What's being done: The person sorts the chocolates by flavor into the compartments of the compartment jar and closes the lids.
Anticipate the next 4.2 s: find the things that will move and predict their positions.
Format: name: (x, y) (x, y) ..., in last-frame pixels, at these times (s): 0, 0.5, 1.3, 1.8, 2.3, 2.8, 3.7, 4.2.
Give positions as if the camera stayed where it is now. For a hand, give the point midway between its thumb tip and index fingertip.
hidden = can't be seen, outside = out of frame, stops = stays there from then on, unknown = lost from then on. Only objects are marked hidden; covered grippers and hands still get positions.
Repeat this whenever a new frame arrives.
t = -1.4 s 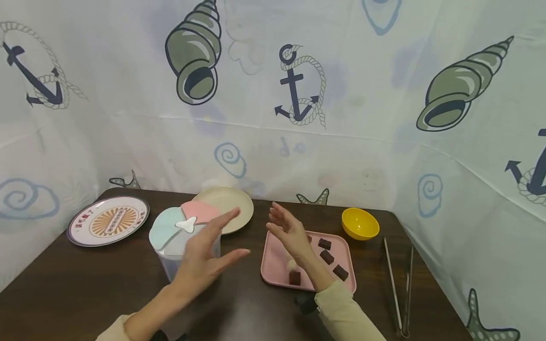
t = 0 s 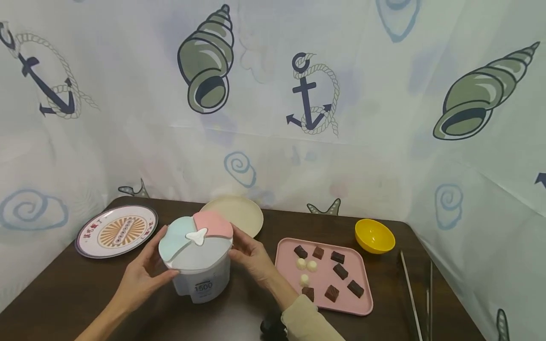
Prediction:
left hand: (166, 250) (167, 246) (169, 245) (169, 240) (167, 234) (168, 233) stops
right hand: (222, 237) (222, 236) (223, 235) (222, 236) (222, 236) (226, 236) (418, 266) (416, 287)

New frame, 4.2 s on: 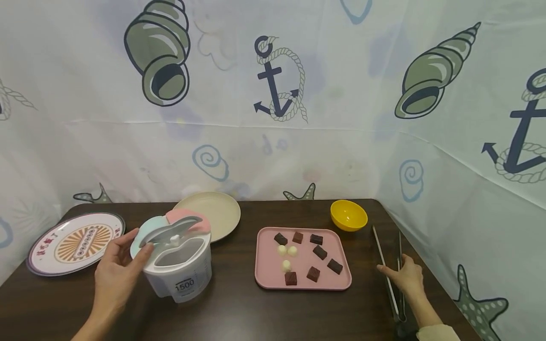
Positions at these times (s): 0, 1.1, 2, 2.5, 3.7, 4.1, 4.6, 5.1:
metal tongs: (392, 271) (344, 242) (337, 268) (335, 266) (233, 238) (206, 244) (202, 245) (228, 238)
square milk chocolate: (313, 274) (313, 274) (312, 271) (312, 270) (203, 241) hidden hidden hidden
right hand: (384, 259) (348, 250) (341, 273) (340, 272) (246, 244) (220, 246) (216, 248) (239, 243)

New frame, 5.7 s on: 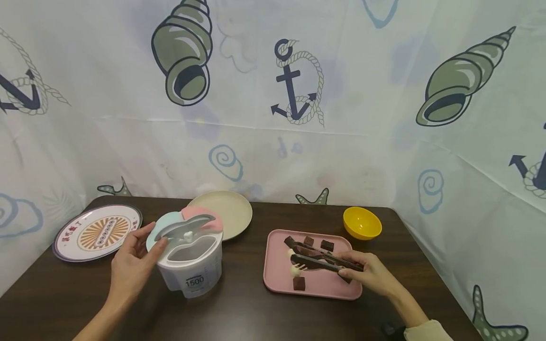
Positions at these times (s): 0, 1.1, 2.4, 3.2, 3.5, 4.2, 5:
metal tongs: (326, 260) (327, 277) (330, 265) (241, 236) (223, 241) (223, 242) (311, 230)
square milk chocolate: (299, 283) (299, 283) (302, 266) (205, 241) (187, 245) hidden hidden
right hand: (330, 264) (330, 277) (336, 268) (254, 241) (236, 244) (236, 244) (310, 236)

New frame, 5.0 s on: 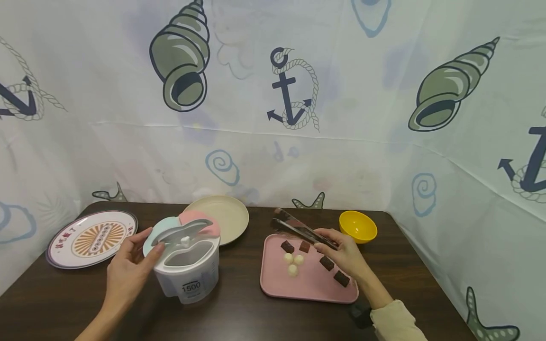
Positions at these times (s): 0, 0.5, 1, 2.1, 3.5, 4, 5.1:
metal tongs: (307, 233) (330, 247) (328, 248) (329, 246) (216, 246) (216, 249) (388, 237)
square milk chocolate: (305, 246) (305, 246) (305, 246) (306, 241) (183, 247) hidden hidden
right hand: (306, 240) (332, 251) (330, 252) (333, 251) (229, 250) (229, 253) (380, 240)

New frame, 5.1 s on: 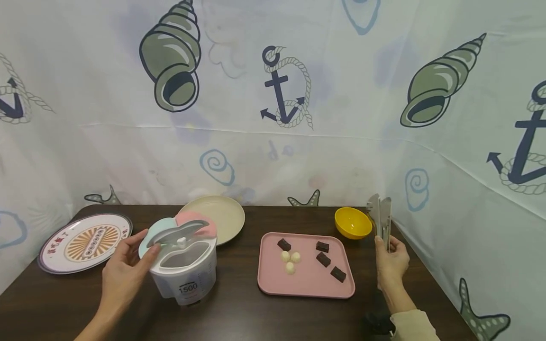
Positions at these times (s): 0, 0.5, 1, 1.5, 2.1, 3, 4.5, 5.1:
metal tongs: (381, 232) (393, 255) (391, 265) (389, 271) stops
left hand: (145, 239) (146, 238) (146, 238) (146, 238) (144, 239) (147, 243) (143, 255) (143, 258)
right hand: (374, 236) (386, 256) (385, 260) (355, 233) (204, 221) (201, 234) (192, 247) (191, 242)

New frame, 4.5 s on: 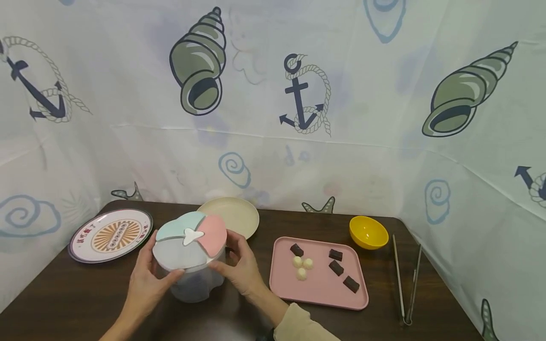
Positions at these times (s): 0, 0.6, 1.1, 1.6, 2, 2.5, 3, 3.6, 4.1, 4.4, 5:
left hand: (163, 249) (164, 252) (163, 253) (158, 254) (160, 253) (159, 253) (158, 252) (157, 246) (155, 242) stops
right hand: (209, 244) (209, 240) (206, 236) (205, 240) (203, 244) (203, 246) (207, 243) (205, 245) (205, 246) (215, 242) (353, 231)

